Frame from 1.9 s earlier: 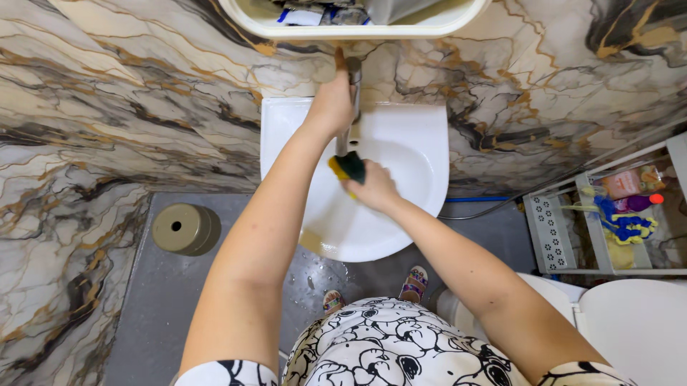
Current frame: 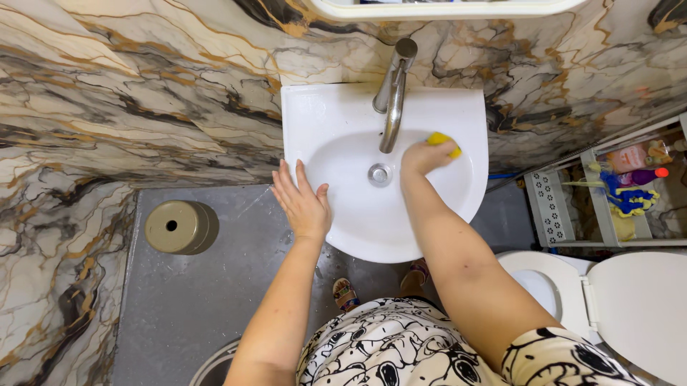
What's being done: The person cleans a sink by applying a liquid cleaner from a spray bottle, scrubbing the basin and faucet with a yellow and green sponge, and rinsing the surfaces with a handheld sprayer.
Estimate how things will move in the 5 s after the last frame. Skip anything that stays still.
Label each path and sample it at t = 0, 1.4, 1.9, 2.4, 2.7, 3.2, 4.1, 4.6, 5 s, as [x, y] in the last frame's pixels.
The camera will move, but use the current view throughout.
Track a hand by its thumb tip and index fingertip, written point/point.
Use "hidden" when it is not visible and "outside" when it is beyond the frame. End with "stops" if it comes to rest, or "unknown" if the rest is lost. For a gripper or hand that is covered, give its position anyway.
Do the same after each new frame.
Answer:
yellow and green sponge: [443, 146] [388, 220] [295, 160] [340, 83] [334, 96] [421, 87] [490, 128] [466, 170] [447, 203]
left hand: [326, 185]/[297, 162] [304, 174]/[281, 158] [251, 201]/[280, 184] [254, 210]/[274, 190] [305, 185]/[294, 164] [343, 176]/[314, 152] [339, 176]/[305, 152] [336, 176]/[303, 154] [330, 174]/[299, 150]
right hand: [418, 138]/[424, 136] [401, 218]/[395, 218] [308, 175]/[307, 168] [320, 102]/[322, 86] [328, 129]/[323, 100] [421, 112]/[435, 91] [485, 124]/[476, 130] [487, 107]/[451, 116] [455, 179]/[458, 169]

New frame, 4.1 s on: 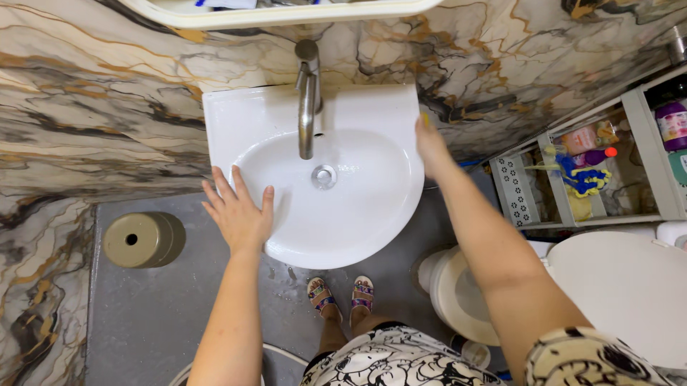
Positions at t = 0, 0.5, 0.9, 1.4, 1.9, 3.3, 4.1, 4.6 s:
yellow and green sponge: [425, 122] [405, 166] [389, 202] [369, 247] [423, 194] [319, 248] hidden hidden
left hand: [270, 189]/[232, 167] [267, 189]/[230, 169] [261, 187]/[225, 166] [248, 198]/[216, 177] [305, 363]/[328, 377] [260, 283]/[274, 264] [240, 290]/[251, 265] [217, 303]/[220, 284]
right hand: [418, 119]/[414, 125] [417, 102]/[388, 113] [393, 178]/[397, 167] [356, 222]/[368, 216] [387, 200]/[425, 198] [330, 235]/[326, 242] [272, 218]/[274, 204] [244, 180]/[250, 165]

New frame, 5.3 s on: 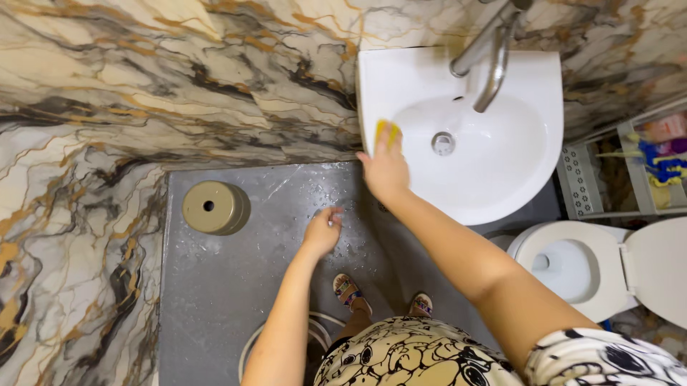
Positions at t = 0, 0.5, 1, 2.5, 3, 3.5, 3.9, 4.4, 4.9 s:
yellow and green sponge: [386, 135] [494, 174] [385, 147] [410, 122] [408, 139] [379, 143] [470, 194] [488, 186] [370, 109]
left hand: [335, 218]/[337, 209] [380, 155]/[350, 130] [371, 171]/[359, 151] [382, 132]/[347, 114] [376, 134]/[345, 117] [372, 135]/[345, 118] [363, 136]/[344, 119] [360, 129]/[342, 123] [350, 131]/[355, 124]
right hand: [360, 156]/[390, 123] [488, 188]/[491, 170] [394, 158]/[390, 145] [407, 128]/[409, 124] [419, 152]/[409, 147] [398, 156]/[389, 149] [477, 191]/[471, 194] [488, 190]/[480, 192] [376, 133]/[369, 114]

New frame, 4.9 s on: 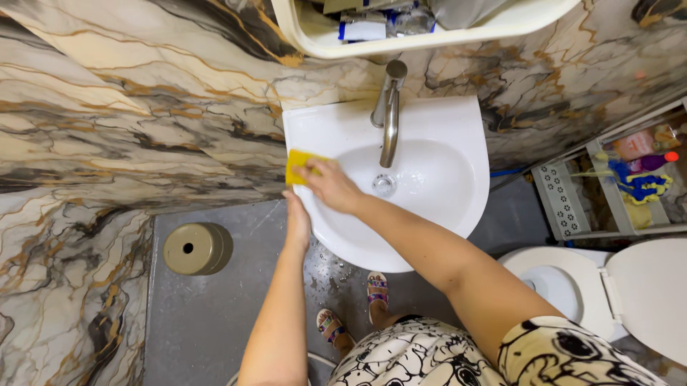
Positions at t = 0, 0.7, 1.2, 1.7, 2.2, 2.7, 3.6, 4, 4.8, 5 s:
yellow and green sponge: [304, 167] [464, 112] [390, 124] [386, 124] [389, 69] [415, 76] [460, 87] [311, 73] [298, 76] [295, 76]
left hand: [287, 189]/[297, 178] [310, 182]/[295, 186] [312, 181]/[297, 190] [314, 179]/[300, 192] [314, 179]/[300, 194] [311, 178]/[294, 192] [308, 179]/[292, 194] [310, 181]/[291, 191] [315, 200]/[297, 203] [319, 200]/[298, 204]
right hand: [314, 188]/[303, 172] [435, 154]/[449, 116] [398, 119]/[389, 111] [386, 147]/[380, 126] [419, 57]/[408, 46] [467, 37]/[472, 30] [463, 88]/[472, 79] [320, 81]/[323, 74] [323, 68]/[362, 54] [306, 92]/[311, 74]

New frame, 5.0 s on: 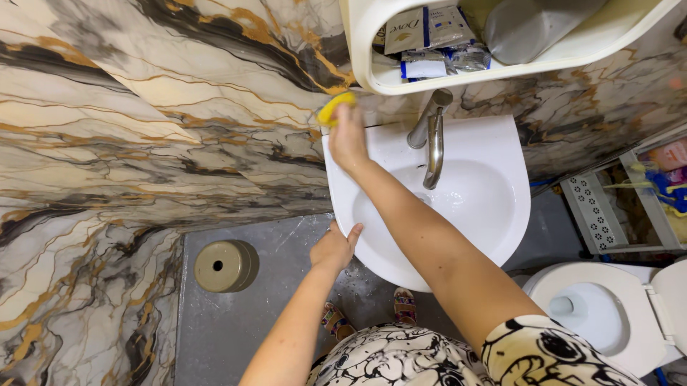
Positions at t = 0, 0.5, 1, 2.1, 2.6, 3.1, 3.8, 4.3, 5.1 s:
yellow and green sponge: [337, 108] [335, 167] [362, 241] [409, 243] [366, 206] [372, 209] [397, 173] [439, 248] [409, 195]
left hand: [360, 224]/[337, 227] [361, 228]/[337, 227] [315, 213]/[343, 206] [355, 211]/[334, 208] [358, 224]/[326, 210] [362, 230]/[351, 199] [370, 222]/[350, 201] [362, 222]/[348, 203] [383, 239]/[359, 210]
right hand: [346, 122]/[352, 106] [351, 175]/[342, 156] [362, 247]/[357, 229] [415, 248]/[404, 240] [387, 220]/[372, 207] [392, 227]/[375, 211] [405, 179]/[404, 176] [446, 262]/[434, 247] [410, 202]/[411, 195]

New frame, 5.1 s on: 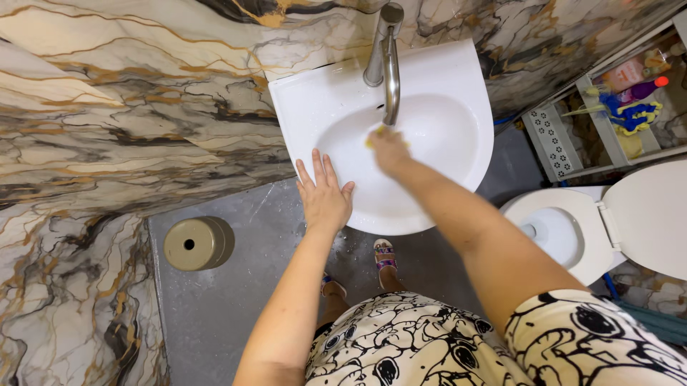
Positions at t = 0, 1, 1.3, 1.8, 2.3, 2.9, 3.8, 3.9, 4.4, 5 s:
yellow and green sponge: [377, 137] [401, 71] [477, 79] hidden hidden [373, 219] [364, 180] [363, 178] [358, 156] [450, 117]
left hand: [352, 183]/[323, 156] [344, 171]/[315, 146] [340, 169]/[312, 144] [340, 167]/[315, 144] [326, 161]/[298, 142] [335, 198]/[339, 196] [316, 236]/[332, 230] [310, 244]/[327, 237] [290, 254]/[309, 249] [318, 200]/[324, 196]
right hand: [378, 144]/[379, 137] [412, 91]/[412, 76] [465, 98]/[471, 72] [470, 65]/[453, 70] [468, 155]/[481, 137] [393, 191]/[385, 193] [340, 187]/[343, 175] [321, 158]/[324, 146] [348, 163]/[367, 138] [430, 146]/[439, 117]

